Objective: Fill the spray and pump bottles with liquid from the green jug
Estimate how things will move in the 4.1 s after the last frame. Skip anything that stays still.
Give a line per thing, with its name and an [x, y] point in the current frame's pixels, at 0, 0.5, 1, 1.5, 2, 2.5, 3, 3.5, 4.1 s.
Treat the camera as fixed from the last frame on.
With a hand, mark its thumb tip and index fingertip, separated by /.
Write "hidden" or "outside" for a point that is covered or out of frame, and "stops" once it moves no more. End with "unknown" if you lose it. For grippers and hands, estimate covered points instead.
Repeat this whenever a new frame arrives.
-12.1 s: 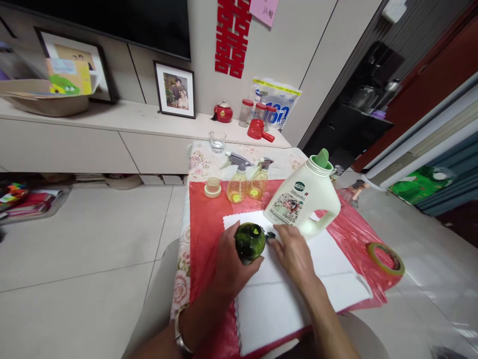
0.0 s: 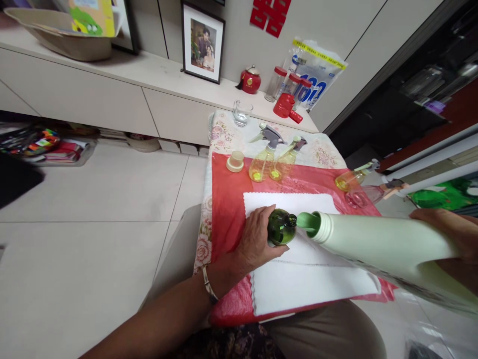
pale green detergent jug: hidden hidden [377, 231] [342, 191] stops
black pump head with tube: hidden hidden hidden [294, 221] [294, 221] [326, 221] [396, 221] [372, 208] [301, 216]
left hand: [282, 246]/[276, 206] [283, 246]/[276, 206] [283, 247]/[274, 206] [281, 238]/[268, 202] [279, 238]/[267, 202] [280, 237]/[269, 202] [282, 244]/[272, 204] stops

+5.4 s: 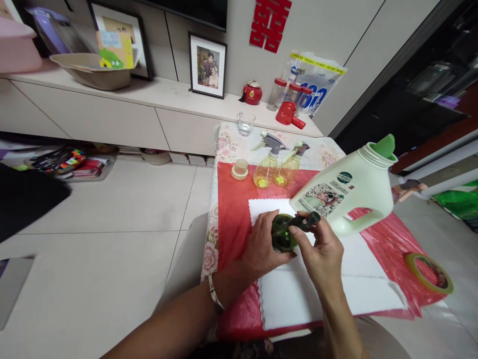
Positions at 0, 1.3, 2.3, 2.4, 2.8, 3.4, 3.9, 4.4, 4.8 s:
dark green round bottle: [284, 233] [284, 233] [287, 233] [287, 236] [369, 259] [402, 228] [396, 226] stops
black pump head with tube: [305, 221] [305, 219] [309, 220] [311, 224] [453, 255] [444, 222] [431, 217] stops
left hand: [291, 251]/[280, 213] [292, 251]/[280, 213] [290, 248]/[277, 212] [292, 253]/[277, 212] [287, 257]/[284, 220] [280, 241]/[283, 230] [277, 236]/[278, 226] [272, 218]/[270, 203] [271, 183]/[260, 158]
right hand: [295, 228]/[300, 215] [296, 229]/[329, 199] [275, 243]/[299, 207] [275, 246]/[298, 211] [369, 270]/[394, 237] [412, 221]/[416, 226] [415, 226]/[422, 229] [347, 261]/[339, 264] [340, 262]/[332, 261]

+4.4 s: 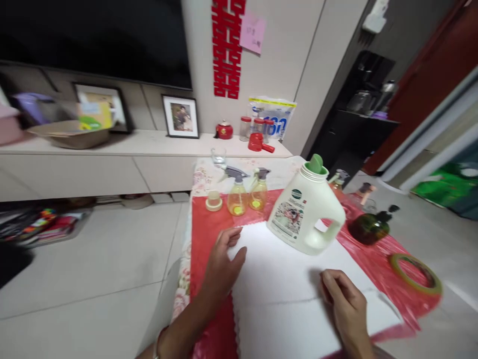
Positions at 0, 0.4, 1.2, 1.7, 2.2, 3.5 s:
yellow translucent spray bottle: [238, 200] [238, 200] [250, 231] [267, 263] [265, 267] [252, 250]
grey and pale green trigger spray head: [235, 175] [235, 175] [241, 200] [274, 237] [268, 242] [325, 234]
left hand: [240, 246]/[238, 231] [240, 209]/[225, 187] [258, 241]/[243, 218] [276, 274]/[264, 243] [273, 279]/[267, 246] [259, 261]/[244, 232]
right hand: [321, 276]/[320, 282] [317, 279]/[316, 279] [312, 277]/[312, 279] [271, 256]/[291, 222] [266, 251]/[290, 213] [319, 241]/[322, 217]

